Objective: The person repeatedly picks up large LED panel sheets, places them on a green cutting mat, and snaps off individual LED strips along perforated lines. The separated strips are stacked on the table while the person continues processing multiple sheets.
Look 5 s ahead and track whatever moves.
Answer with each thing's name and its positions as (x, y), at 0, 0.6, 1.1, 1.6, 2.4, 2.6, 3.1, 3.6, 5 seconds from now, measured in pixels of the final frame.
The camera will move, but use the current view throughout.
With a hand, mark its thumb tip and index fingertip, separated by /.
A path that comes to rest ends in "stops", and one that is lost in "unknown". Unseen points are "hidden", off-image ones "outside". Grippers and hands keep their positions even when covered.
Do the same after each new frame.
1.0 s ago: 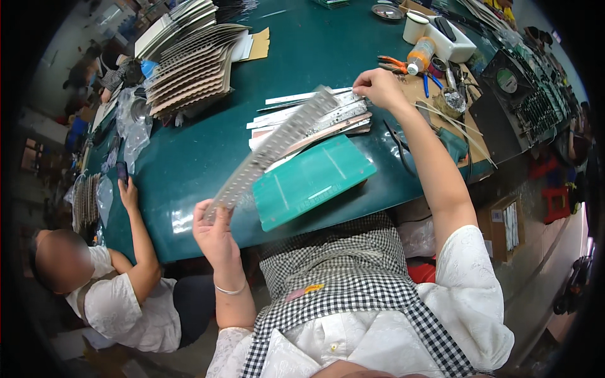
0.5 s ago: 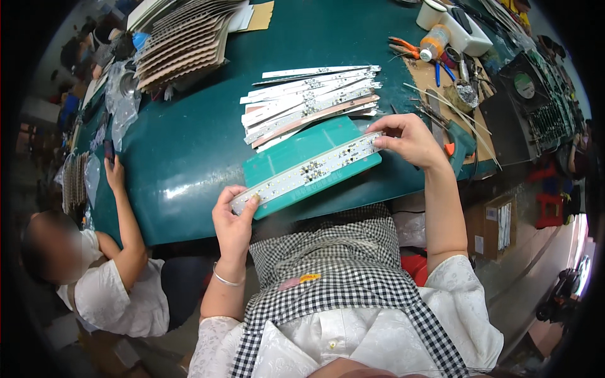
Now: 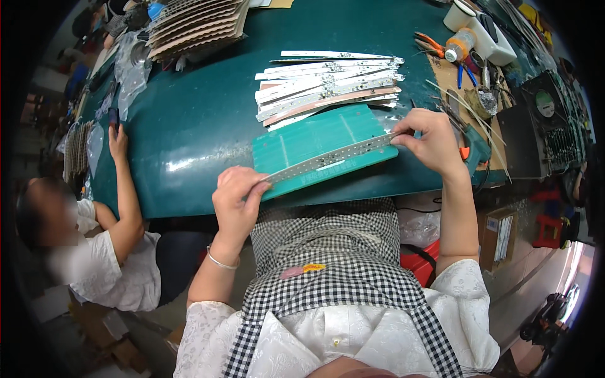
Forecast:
long white LED strip panel: (329, 158) (333, 160) (334, 155) (267, 87) (344, 43) (305, 82) (310, 163) (307, 167) (304, 171)
left hand: (266, 182)/(264, 177) (268, 182)/(272, 174) (260, 176)/(263, 169) (193, 161)/(203, 158) (310, 156)/(324, 150) (350, 174)/(367, 172) (255, 182)/(247, 162) (256, 185)/(256, 176) (255, 190)/(252, 180)
right hand: (398, 139)/(399, 128) (402, 139)/(401, 136) (393, 140)/(395, 126) (406, 104)/(411, 88) (332, 143)/(334, 119) (344, 142)/(345, 128) (371, 138)/(365, 136) (366, 146)/(358, 145) (360, 154)/(362, 148)

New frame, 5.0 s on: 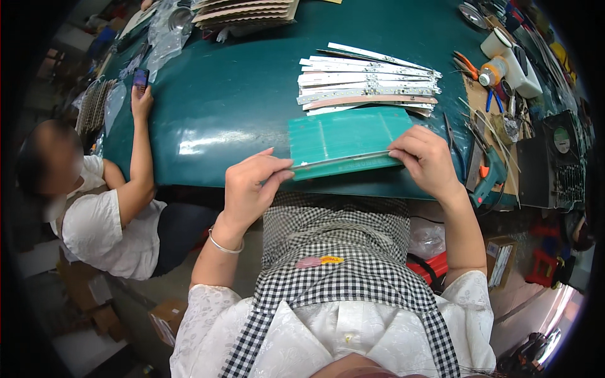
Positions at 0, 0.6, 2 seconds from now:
long white LED strip panel: (340, 159) (343, 149) (406, 93)
left hand: (287, 170)/(287, 159) (333, 146)/(333, 142) (407, 94)/(399, 91)
right hand: (395, 152)/(398, 147) (398, 193)/(393, 193) (378, 100)/(368, 97)

